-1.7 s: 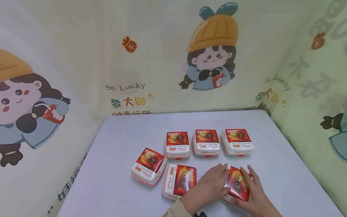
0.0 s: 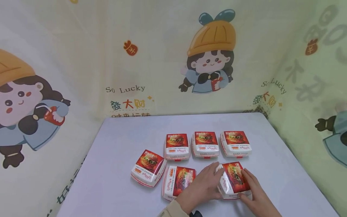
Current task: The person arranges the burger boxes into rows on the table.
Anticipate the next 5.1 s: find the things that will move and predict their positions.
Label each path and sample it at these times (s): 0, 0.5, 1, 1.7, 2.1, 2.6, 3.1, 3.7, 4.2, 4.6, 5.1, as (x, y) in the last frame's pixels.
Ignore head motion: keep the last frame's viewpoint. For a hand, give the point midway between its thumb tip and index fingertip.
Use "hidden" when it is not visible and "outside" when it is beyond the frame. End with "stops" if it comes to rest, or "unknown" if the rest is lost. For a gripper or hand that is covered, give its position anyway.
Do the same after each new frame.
right hand: (241, 184) (238, 181) (236, 178) (237, 180) (233, 186) (231, 188) (234, 186) (233, 186) (234, 184) (236, 184) (241, 184)

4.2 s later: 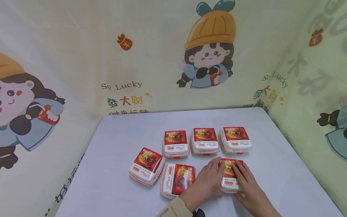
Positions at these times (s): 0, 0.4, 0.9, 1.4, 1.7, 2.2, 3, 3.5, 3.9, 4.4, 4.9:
red and white burger box: (232, 175) (232, 175) (237, 174) (243, 172) (246, 173) (248, 170) (247, 168) stops
left hand: (227, 181) (228, 180) (231, 179) (238, 178) (241, 178) (243, 176) (242, 174) (241, 174) (231, 171) (215, 170) (196, 166)
right hand: (233, 182) (236, 182) (241, 181) (248, 180) (251, 180) (253, 177) (252, 174) (258, 174) (248, 170) (233, 170) (221, 172)

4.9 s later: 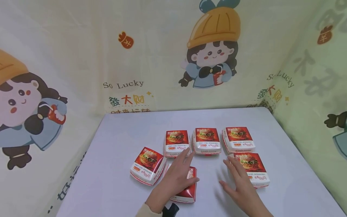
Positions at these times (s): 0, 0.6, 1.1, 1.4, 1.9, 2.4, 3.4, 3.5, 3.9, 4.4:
red and white burger box: (179, 183) (179, 183) (180, 183) (183, 182) (187, 182) (188, 181) (189, 181) stops
left hand: (197, 167) (188, 172) stops
right hand: (222, 173) (206, 179) (193, 188) (194, 190) (201, 184) (204, 182) (194, 186) (194, 186) (191, 190) (193, 187)

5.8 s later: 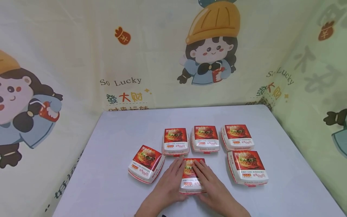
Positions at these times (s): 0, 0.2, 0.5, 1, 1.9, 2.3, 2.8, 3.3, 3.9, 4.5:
red and white burger box: (192, 176) (193, 175) (194, 174) (198, 174) (207, 171) (213, 170) stops
left hand: (188, 181) (187, 180) (189, 179) (192, 178) (203, 175) (208, 174) (210, 174) (211, 177) (198, 176) (178, 174)
right hand: (194, 183) (195, 181) (197, 181) (199, 181) (210, 178) (215, 177) (216, 177) (215, 179) (209, 173) (194, 174)

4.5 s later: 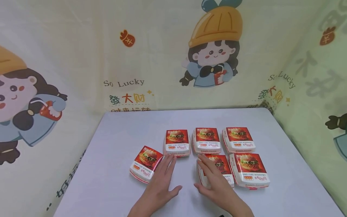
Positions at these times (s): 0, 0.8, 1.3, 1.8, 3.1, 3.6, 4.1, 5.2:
red and white burger box: (148, 165) (148, 165) (148, 165) (148, 165) (148, 167) (149, 168) (149, 169) (158, 172)
left hand: (179, 175) (152, 169) (142, 170) (141, 176) (145, 170) (145, 170) (147, 172) (156, 177)
right hand: (195, 175) (175, 180) (169, 181) (158, 180) (151, 177) (152, 178) (152, 178) (160, 179)

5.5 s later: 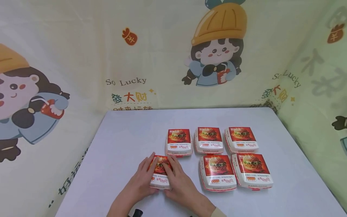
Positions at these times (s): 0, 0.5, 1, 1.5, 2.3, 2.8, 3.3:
red and white burger box: (160, 172) (163, 173) (166, 173) (171, 172) (179, 172) stops
left hand: (158, 176) (160, 175) (164, 176) (169, 175) (177, 176) (182, 176) (181, 176)
right hand: (162, 179) (164, 179) (166, 178) (172, 177) (180, 178) (184, 178) (184, 177)

